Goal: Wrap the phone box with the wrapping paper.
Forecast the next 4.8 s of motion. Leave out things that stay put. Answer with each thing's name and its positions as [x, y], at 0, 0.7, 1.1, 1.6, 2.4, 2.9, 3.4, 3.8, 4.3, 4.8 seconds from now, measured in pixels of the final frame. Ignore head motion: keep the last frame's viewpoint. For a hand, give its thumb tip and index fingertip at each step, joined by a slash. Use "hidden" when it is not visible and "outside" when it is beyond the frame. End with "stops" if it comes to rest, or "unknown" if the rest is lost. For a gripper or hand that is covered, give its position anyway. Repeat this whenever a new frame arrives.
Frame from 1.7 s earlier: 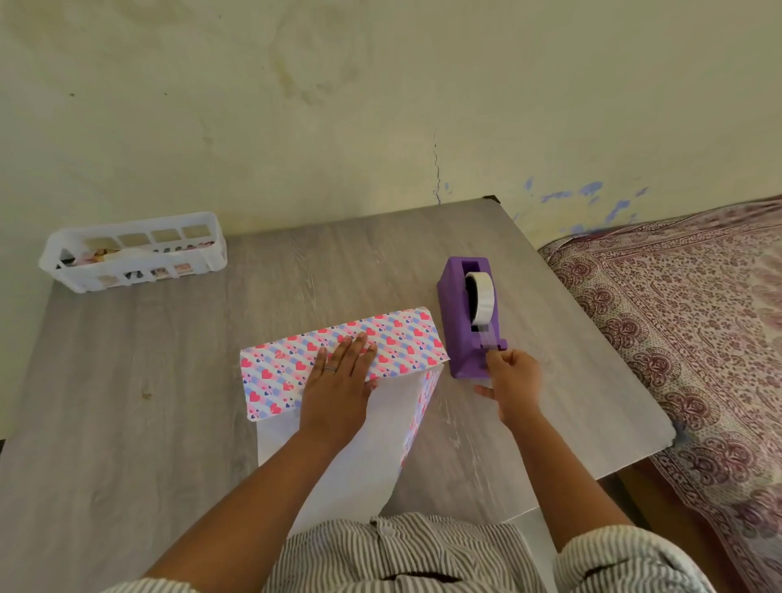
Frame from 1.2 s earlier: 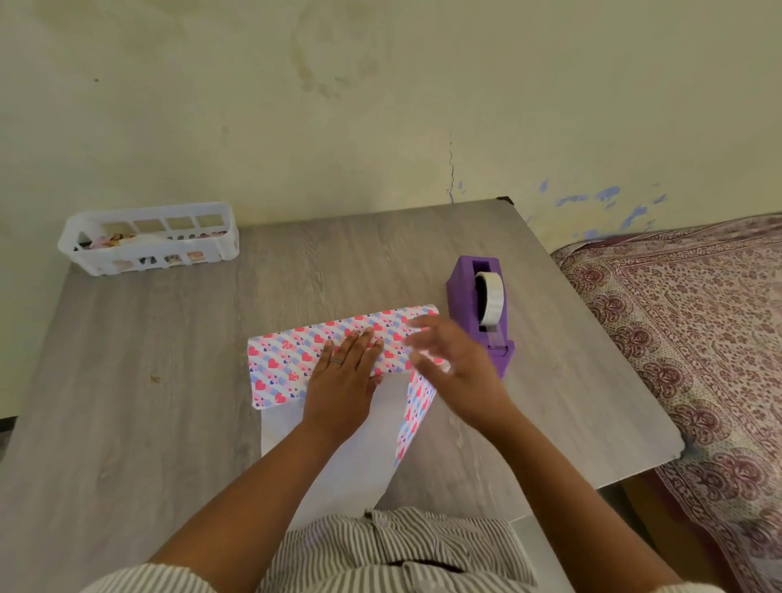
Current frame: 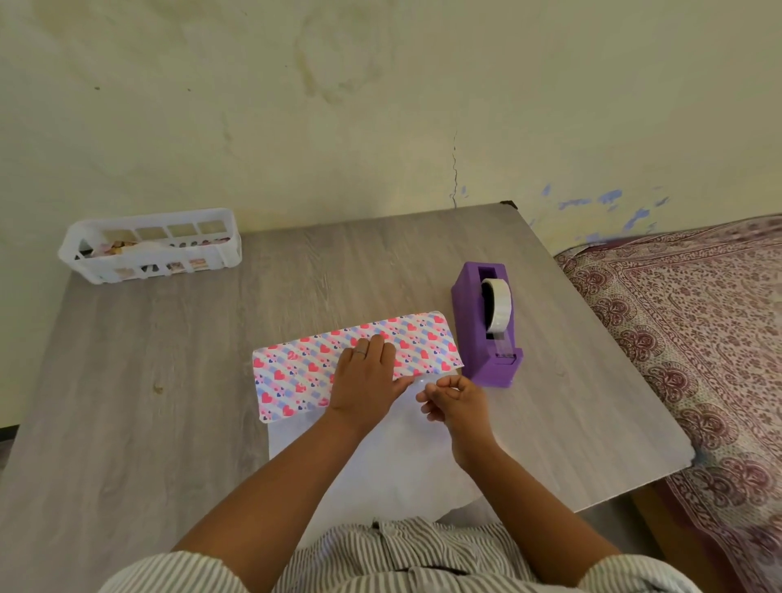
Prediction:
left hand: [415, 371]/[389, 338] [411, 370]/[388, 337] [411, 371]/[386, 338] [374, 382]/[374, 341] [333, 412]/[347, 366] [340, 398]/[349, 355] [342, 403]/[348, 360] [342, 403]/[347, 361] [343, 395]/[347, 352] [346, 394]/[348, 350]
right hand: [433, 383]/[428, 390] [423, 374]/[430, 379] [420, 371]/[441, 375] [450, 374]/[457, 380] [495, 345]/[499, 349] [503, 360]/[499, 355] [500, 365]/[505, 362] [498, 363]/[503, 357] [501, 363]/[502, 364] [503, 361]/[503, 370]

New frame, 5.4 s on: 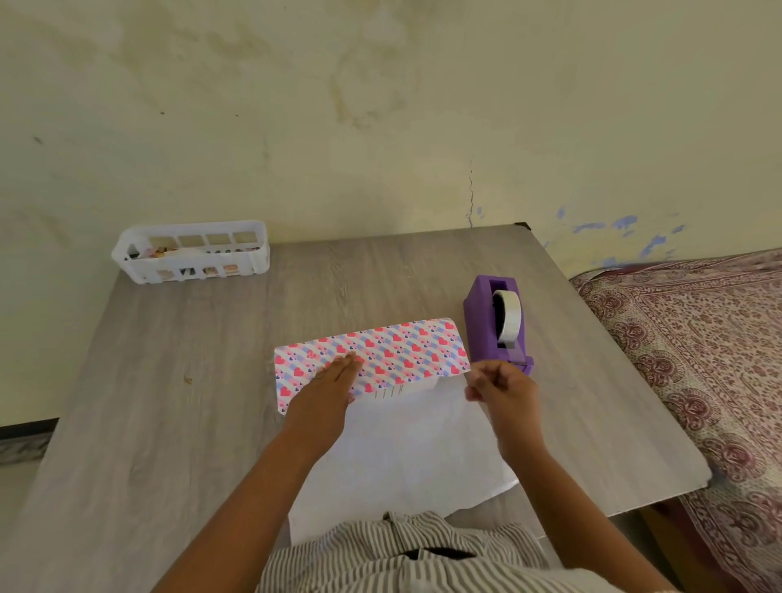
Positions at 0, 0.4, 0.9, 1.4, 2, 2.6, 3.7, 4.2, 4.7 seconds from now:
heart-patterned wrapping paper: [382, 408] [376, 414] [378, 409] [377, 408] [382, 409] [382, 402] [385, 388] [378, 398] [376, 400]
left hand: [350, 383]/[355, 346] [332, 400]/[346, 366] [389, 368]/[346, 340] [341, 394]/[337, 375] [333, 391]/[335, 365] [331, 388]/[333, 357] [398, 346]/[380, 303] [394, 356]/[382, 315] [387, 360]/[366, 322]
right hand: [476, 377]/[469, 375] [439, 436]/[435, 435] [452, 415]/[448, 414] [456, 415]/[448, 415] [451, 414]/[443, 407] [463, 429]/[457, 413] [463, 441]/[460, 442] [410, 402]/[407, 403] [422, 425]/[418, 429]

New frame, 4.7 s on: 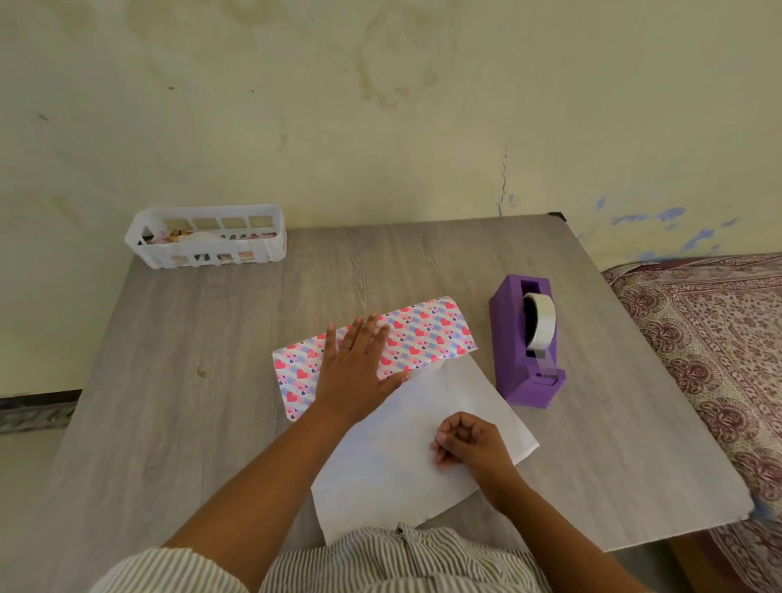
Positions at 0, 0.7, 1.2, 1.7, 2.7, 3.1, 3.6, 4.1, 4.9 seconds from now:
heart-patterned wrapping paper: [393, 408] [394, 410] [399, 410] [399, 408] [396, 411] [392, 413] [387, 414] [386, 413] [388, 461]
left hand: [408, 368]/[385, 323] [334, 392]/[341, 351] [328, 394]/[339, 347] [332, 394]/[339, 348] [337, 377]/[342, 355] [339, 395]/[334, 358] [327, 406]/[322, 353] [392, 531]/[386, 452] [323, 460]/[321, 468]
right hand: [441, 435]/[437, 439] [445, 427]/[437, 427] [358, 402]/[363, 397] [348, 393]/[367, 390] [439, 434]/[439, 421] [445, 499]/[440, 433] [448, 497]/[437, 438] [439, 450]/[438, 441] [463, 464]/[470, 455]

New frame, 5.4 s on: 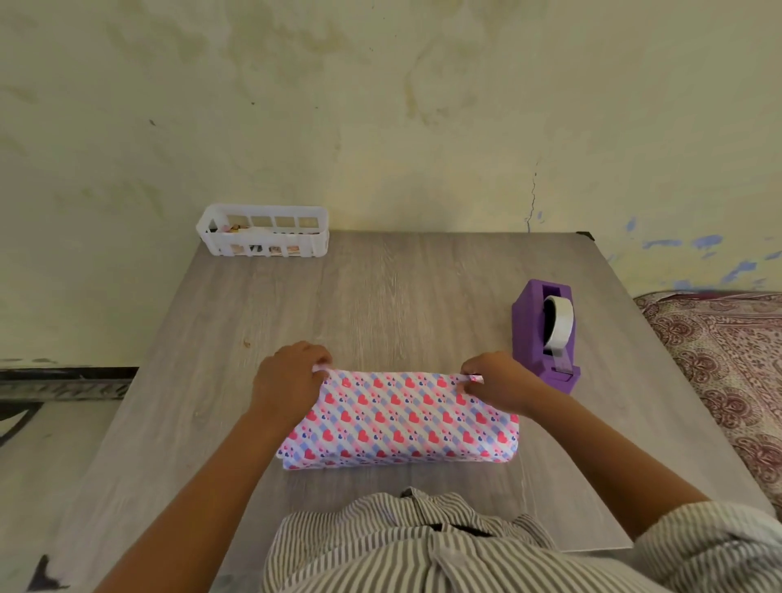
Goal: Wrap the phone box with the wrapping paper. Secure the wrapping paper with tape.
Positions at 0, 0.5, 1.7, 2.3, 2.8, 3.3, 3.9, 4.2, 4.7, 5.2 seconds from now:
left hand: [324, 363]/[327, 358] [427, 426]/[419, 393] [299, 382]/[295, 398] [284, 399]/[291, 413] [282, 403]/[290, 412] [284, 404]/[290, 409] [279, 398]/[262, 394] [365, 403]/[356, 382] [381, 375]/[382, 360] [380, 364]/[379, 363]
right hand: [457, 380]/[459, 377] [462, 378]/[460, 373] [481, 389]/[479, 395] [412, 395]/[419, 358] [401, 391]/[401, 393] [400, 372]/[401, 375] [402, 372]/[401, 378] [401, 370]/[398, 376] [398, 369]/[397, 370] [394, 367]/[398, 370]

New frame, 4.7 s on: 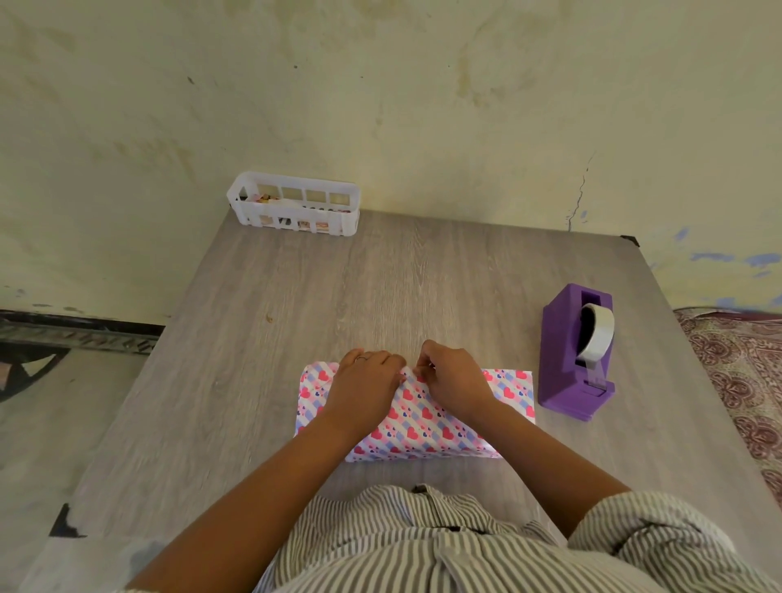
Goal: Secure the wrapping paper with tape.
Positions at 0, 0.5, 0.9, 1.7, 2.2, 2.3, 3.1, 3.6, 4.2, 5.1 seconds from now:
heart-patterned wrapping paper: [413, 413] [413, 410] [413, 410] [411, 411] [413, 411] [413, 409] [411, 409] [410, 411] [411, 405] [408, 433]
left hand: [405, 368]/[406, 352] [405, 357]/[403, 355] [405, 356]/[403, 353] [439, 419]/[416, 360] [435, 412]/[408, 378] [434, 411]/[406, 381] [383, 368]/[357, 343] [331, 357]/[325, 361] [336, 351]/[328, 355] [320, 350]/[328, 355]
right hand: [422, 363]/[420, 364] [418, 361]/[421, 364] [419, 357]/[423, 364] [426, 362]/[430, 365] [505, 392]/[510, 395] [503, 389]/[507, 391] [489, 382]/[493, 391] [490, 380]/[493, 391] [497, 376]/[498, 387] [406, 406]/[412, 385]

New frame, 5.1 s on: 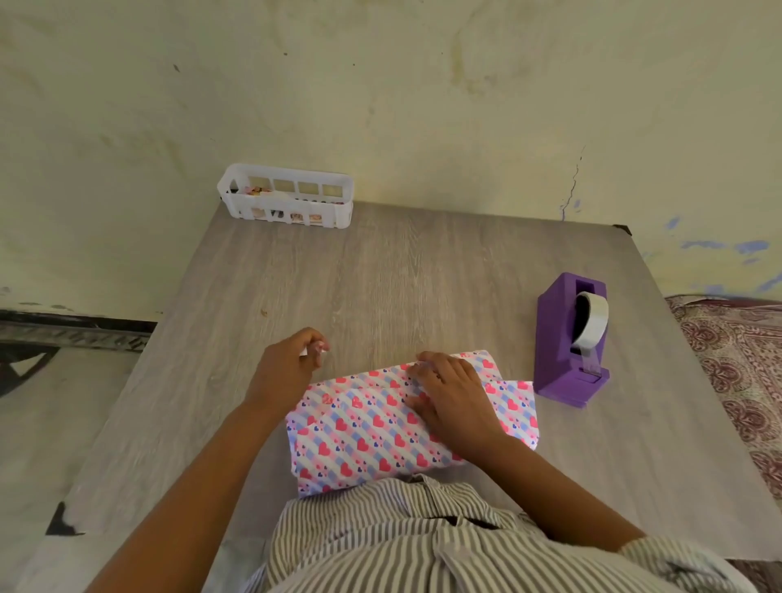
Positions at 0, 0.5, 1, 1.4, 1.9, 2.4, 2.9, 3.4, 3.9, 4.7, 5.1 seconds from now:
heart-patterned wrapping paper: [407, 423] [411, 429] [416, 431] [417, 431] [428, 419] [425, 416] [426, 410] stops
left hand: [317, 342]/[326, 347] [382, 371]/[390, 379] [367, 375]/[358, 410] [335, 367]/[347, 402] [325, 417]/[319, 402] [300, 382]/[326, 392] [321, 389]/[314, 384] [299, 378]/[316, 385] [423, 383]/[413, 341] [438, 404]/[412, 350] [445, 400]/[441, 353]
right hand: [404, 397]/[410, 376] [392, 384]/[398, 386] [400, 383]/[408, 386] [402, 379]/[407, 385] [415, 370]/[418, 373] [414, 365]/[416, 373] [418, 362]/[420, 368] [416, 359]/[421, 367] [420, 354]/[423, 360] [448, 369]/[453, 367] [449, 367]/[456, 369]

